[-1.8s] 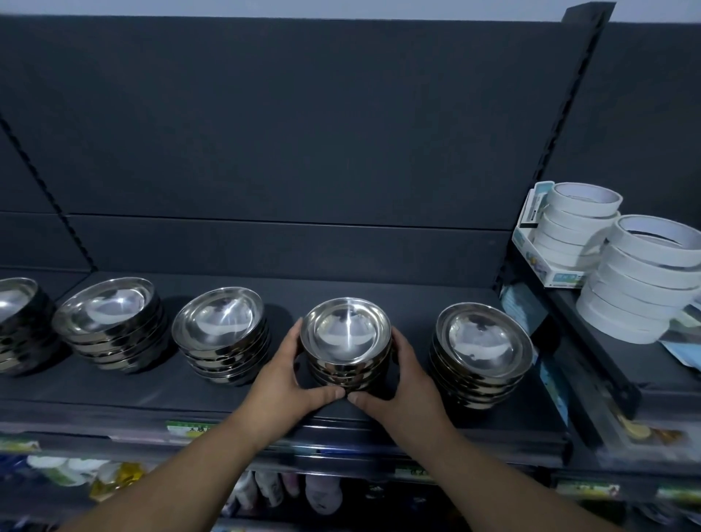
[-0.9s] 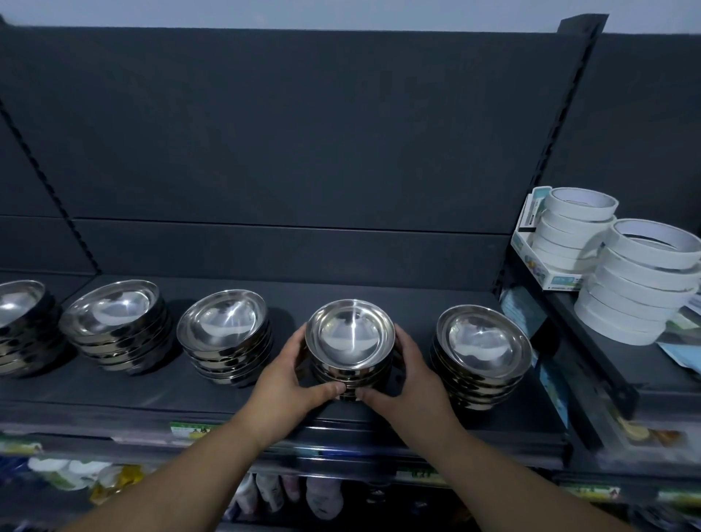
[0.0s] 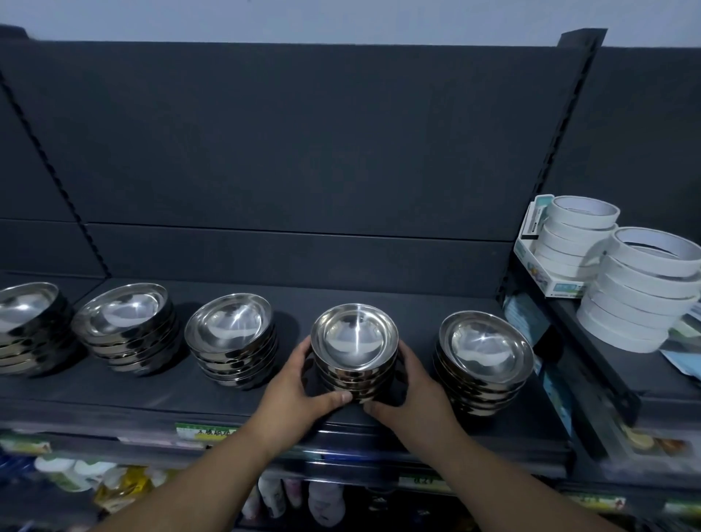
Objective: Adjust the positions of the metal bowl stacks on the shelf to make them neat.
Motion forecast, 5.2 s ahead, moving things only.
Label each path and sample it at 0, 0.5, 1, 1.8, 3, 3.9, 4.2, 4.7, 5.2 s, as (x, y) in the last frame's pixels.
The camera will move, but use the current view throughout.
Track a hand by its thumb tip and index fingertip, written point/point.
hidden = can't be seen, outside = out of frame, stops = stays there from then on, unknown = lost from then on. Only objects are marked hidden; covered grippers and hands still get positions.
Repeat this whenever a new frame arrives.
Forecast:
stack of steel bowls: (355, 350) (353, 347) (351, 340) (352, 340) (355, 334) stops
stack of steel bowls: (484, 361) (484, 361) (484, 361) (484, 361) (457, 337) stops
left hand: (351, 398)/(320, 333) (338, 390)/(317, 331) (341, 381)/(318, 327) (380, 387)/(315, 334) (377, 403)/(312, 354) (123, 386)/(74, 348) (133, 373)/(108, 322) (138, 367)/(118, 318) (139, 360)/(118, 318)
right hand: (363, 407)/(389, 334) (358, 400)/(383, 340) (357, 393)/(383, 332) (463, 409)/(529, 360) (437, 425)/(472, 390) (206, 394)/(280, 345) (200, 381)/(257, 339) (210, 369)/(284, 331) (214, 374)/(275, 332)

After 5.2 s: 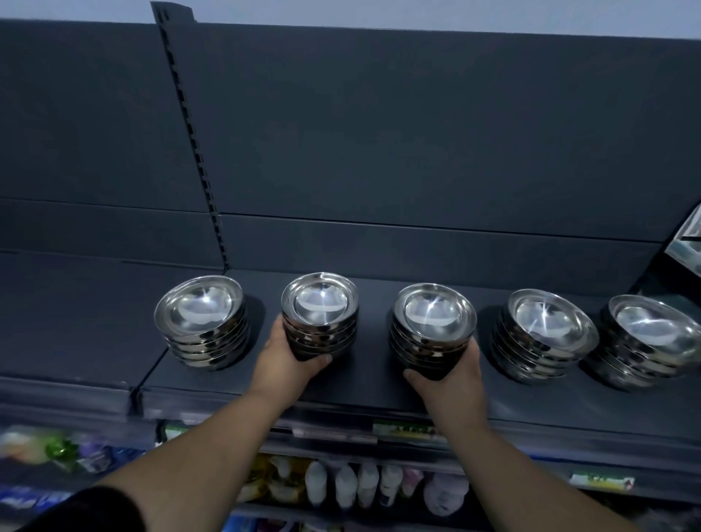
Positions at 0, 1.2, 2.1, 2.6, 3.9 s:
stack of steel bowls: (204, 321) (217, 320) (227, 305) (225, 303) (214, 302)
left hand: (329, 357)/(294, 313) (204, 369)/(174, 329) (223, 348)/(194, 297) (223, 344)/(193, 292) (220, 321)/(181, 274)
right hand: (406, 373)/(458, 331) (301, 385)/(350, 348) (290, 353)/(359, 316) (285, 348)/(358, 310) (287, 323)/(357, 292)

